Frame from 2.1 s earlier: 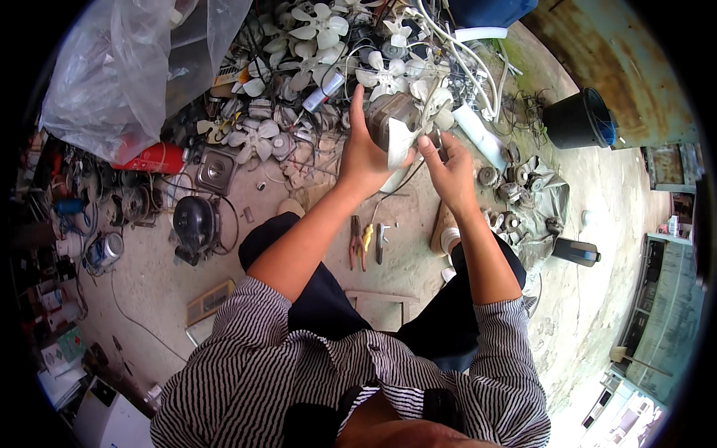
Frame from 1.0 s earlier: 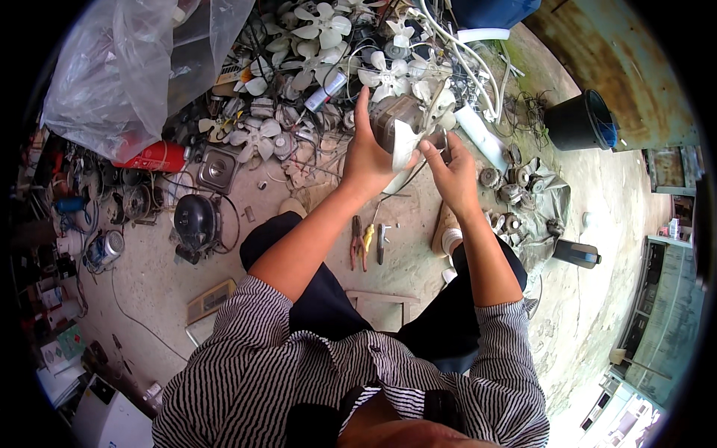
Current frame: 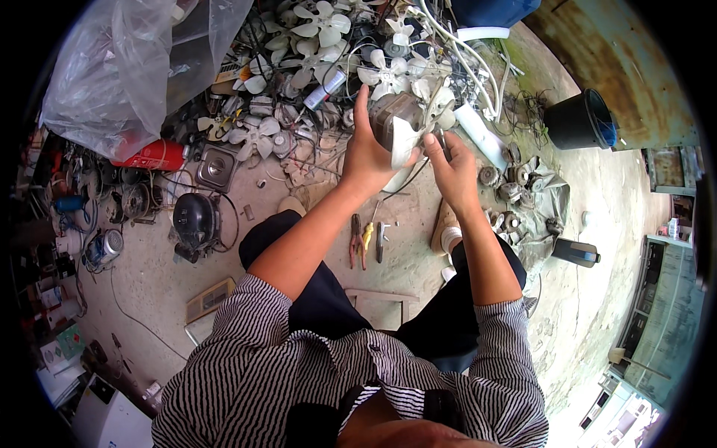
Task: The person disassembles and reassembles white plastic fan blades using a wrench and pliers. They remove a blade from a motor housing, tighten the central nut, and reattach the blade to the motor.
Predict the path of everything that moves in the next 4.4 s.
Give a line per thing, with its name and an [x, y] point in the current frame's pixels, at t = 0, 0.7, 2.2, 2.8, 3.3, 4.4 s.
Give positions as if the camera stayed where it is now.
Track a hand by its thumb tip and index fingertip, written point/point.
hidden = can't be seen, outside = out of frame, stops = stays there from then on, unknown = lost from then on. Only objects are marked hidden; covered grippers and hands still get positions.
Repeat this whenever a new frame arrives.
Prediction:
small metal wrench: [441, 139] [444, 139] [446, 137] [450, 137] [469, 129] [441, 142]
left hand: [417, 154]/[361, 90] [417, 152]/[363, 92] [418, 153]/[363, 93] [415, 150]/[358, 92] [416, 143]/[402, 122] [413, 157]/[370, 104]
right hand: [425, 140]/[431, 147] [423, 141]/[428, 144] [424, 141]/[430, 140] [427, 144]/[433, 138] [454, 129]/[446, 130] [418, 147]/[429, 143]

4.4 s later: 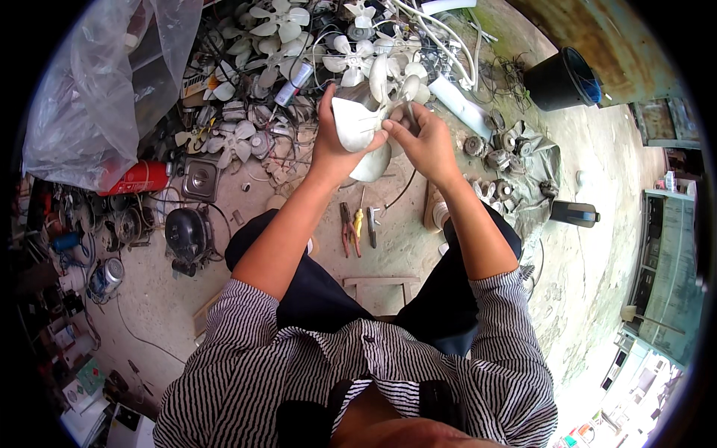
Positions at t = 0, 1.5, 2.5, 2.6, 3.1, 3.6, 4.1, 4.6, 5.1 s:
round grey metal fan motor: [355, 103] hidden hidden hidden [342, 83] [319, 85] [332, 84] [311, 76] [320, 105]
white five-blade plastic fan: [380, 112] [326, 76] [313, 55] [326, 56] [500, 76] [488, 222] hidden hidden hidden
small metal wrench: [410, 116] outside [378, 32] [399, 32] hidden hidden hidden [426, 105] [385, 211]
left hand: [384, 137]/[332, 91] [329, 85]/[311, 77] [307, 72]/[310, 61] [318, 75]/[322, 63] [328, 80]/[343, 76] [293, 75]/[325, 75] [303, 75]/[335, 73] [305, 81]/[300, 66] [308, 90]/[317, 81]
right hand: [386, 126]/[398, 120] outside [371, 50]/[390, 51] [384, 48]/[401, 51] [550, 97]/[548, 114] [491, 237]/[491, 242] [511, 167]/[499, 163] [422, 112]/[404, 110] [383, 221]/[383, 226]

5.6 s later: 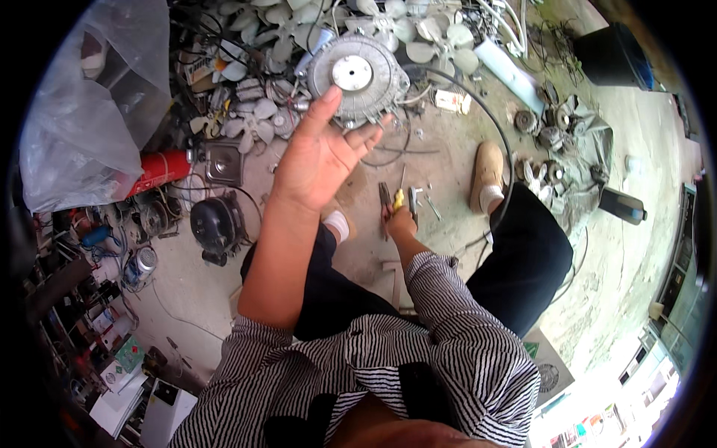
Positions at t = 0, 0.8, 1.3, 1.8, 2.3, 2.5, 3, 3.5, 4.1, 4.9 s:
round grey metal fan motor: [355, 78] [278, 36] [289, 30] [291, 31] [317, 46] [339, 55] [393, 68] [399, 81] stops
red-handled pliers: [385, 205] [399, 138] [395, 199] [409, 206] [428, 113] [440, 100] [470, 92] [473, 102] [466, 102] [464, 106]
left hand: [328, 90]/[350, 77] [249, 55]/[291, 42] [261, 48]/[306, 36] [265, 52]/[305, 39] [291, 63]/[331, 46] [313, 72]/[334, 49] [378, 102]/[374, 50] [398, 134]/[365, 45] [403, 129]/[376, 51] [386, 113]/[379, 55]
right hand: [384, 213]/[398, 212] [438, 138]/[409, 125] [491, 178]/[414, 183] [406, 174]/[393, 165] [428, 139]/[422, 112] [446, 141]/[443, 98] [456, 136]/[449, 94] [454, 136]/[459, 95] [450, 128]/[455, 107] [448, 132]/[456, 127]

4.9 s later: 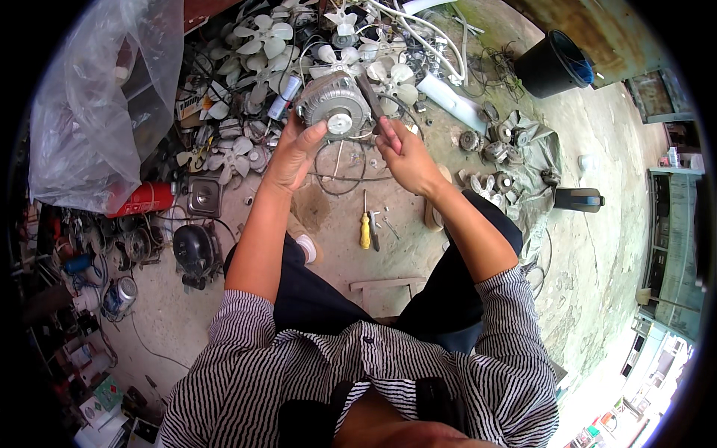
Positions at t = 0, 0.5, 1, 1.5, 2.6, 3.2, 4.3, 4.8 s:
round grey metal fan motor: [335, 105] [334, 110] [327, 107] [306, 96] [362, 132] [450, 148] hidden hidden
red-handled pliers: [376, 112] [375, 115] [377, 111] [372, 131] [399, 125] hidden [413, 131] [404, 102]
left hand: [326, 124]/[325, 90] [327, 129]/[323, 94] [304, 110]/[328, 101] [280, 107]/[327, 101] [347, 126]/[346, 134] [356, 141]/[340, 131] [253, 92]/[250, 85] [238, 100]/[240, 99]
right hand: [379, 142]/[386, 139] [383, 143]/[384, 137] [381, 133]/[382, 134] [378, 146]/[370, 151] [374, 128]/[380, 131] [452, 141]/[454, 149] [404, 127]/[407, 128] [392, 107]/[398, 111]

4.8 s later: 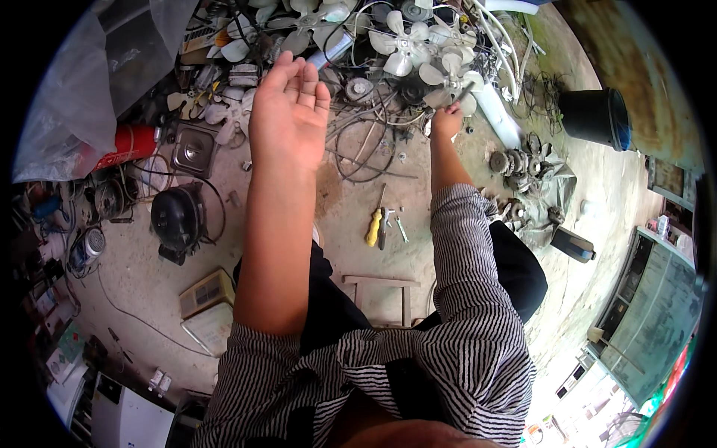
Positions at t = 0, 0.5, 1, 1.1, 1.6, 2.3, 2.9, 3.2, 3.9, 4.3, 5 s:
red-handled pliers: [457, 103] [481, 93] [527, 121] [527, 132] [508, 151] [561, 177] [471, 158] [484, 170] [480, 138] [481, 140] [474, 138]
dusty motor with beige fan blades: [450, 82] [446, 74] [471, 103] [465, 113] [446, 132] [362, 49] [409, 84] [409, 88] [433, 103] [445, 118] [433, 114]
left hand: [294, 60]/[291, 55] [320, 65]/[318, 53] [429, 136]/[413, 121] [455, 164]/[416, 114] [450, 171]/[423, 107] [315, 72]/[366, 57] [356, 99]/[406, 77] [366, 112]/[402, 81] [413, 142]/[416, 92] [430, 168]/[425, 103] [418, 158]/[416, 102]
right hand: [442, 104]/[447, 109] [460, 92]/[469, 93] [505, 120]/[518, 111] [503, 137]/[513, 126] [477, 167]/[479, 143] [568, 180]/[544, 154] [459, 193]/[459, 170] [471, 204]/[454, 174] [471, 178]/[490, 139] [472, 172]/[503, 137] [472, 167]/[487, 153]

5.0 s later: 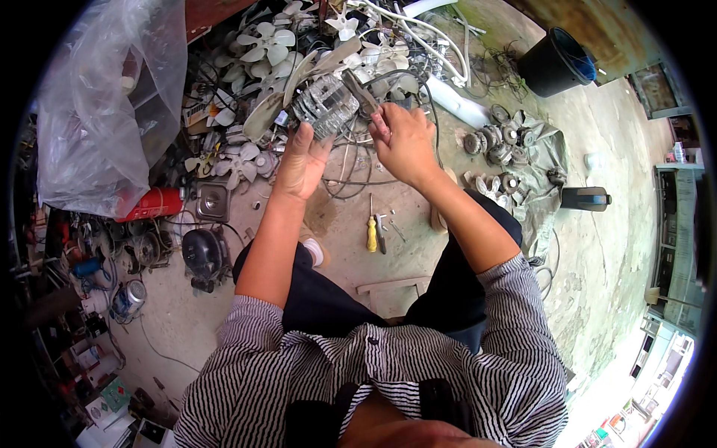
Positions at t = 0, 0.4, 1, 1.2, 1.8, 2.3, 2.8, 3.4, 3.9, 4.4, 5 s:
small metal wrench: [398, 231] [398, 231] [398, 231] [398, 231] [398, 231] [398, 231] hidden hidden hidden [401, 251] [423, 72]
red-handled pliers: [369, 106] [364, 105] [365, 109] [376, 110] [395, 147] [408, 209] [397, 217] [401, 210] [404, 216] [390, 224] [390, 224]
dusty motor with beige fan blades: [322, 102] [317, 99] [314, 102] [312, 100] [285, 97] [270, 118] [291, 108] [310, 116] [302, 112] [289, 99] [325, 95]
left hand: [302, 125]/[315, 101] [299, 121]/[312, 99] [290, 122]/[314, 102] [276, 112]/[316, 97] [255, 111]/[292, 96] [240, 111]/[284, 94] [255, 115]/[293, 114] [267, 118]/[305, 112] [258, 117]/[305, 111] [242, 113]/[297, 96] [268, 104]/[316, 90]
right hand: [379, 127]/[386, 113] [369, 127]/[379, 118] [372, 127]/[376, 124] [371, 123]/[372, 131] [384, 146]/[385, 151] [406, 225]/[416, 223] [401, 239]/[402, 239] [397, 234]/[399, 237] [400, 241]/[406, 229] [408, 251]/[410, 252] [423, 79]/[412, 93]

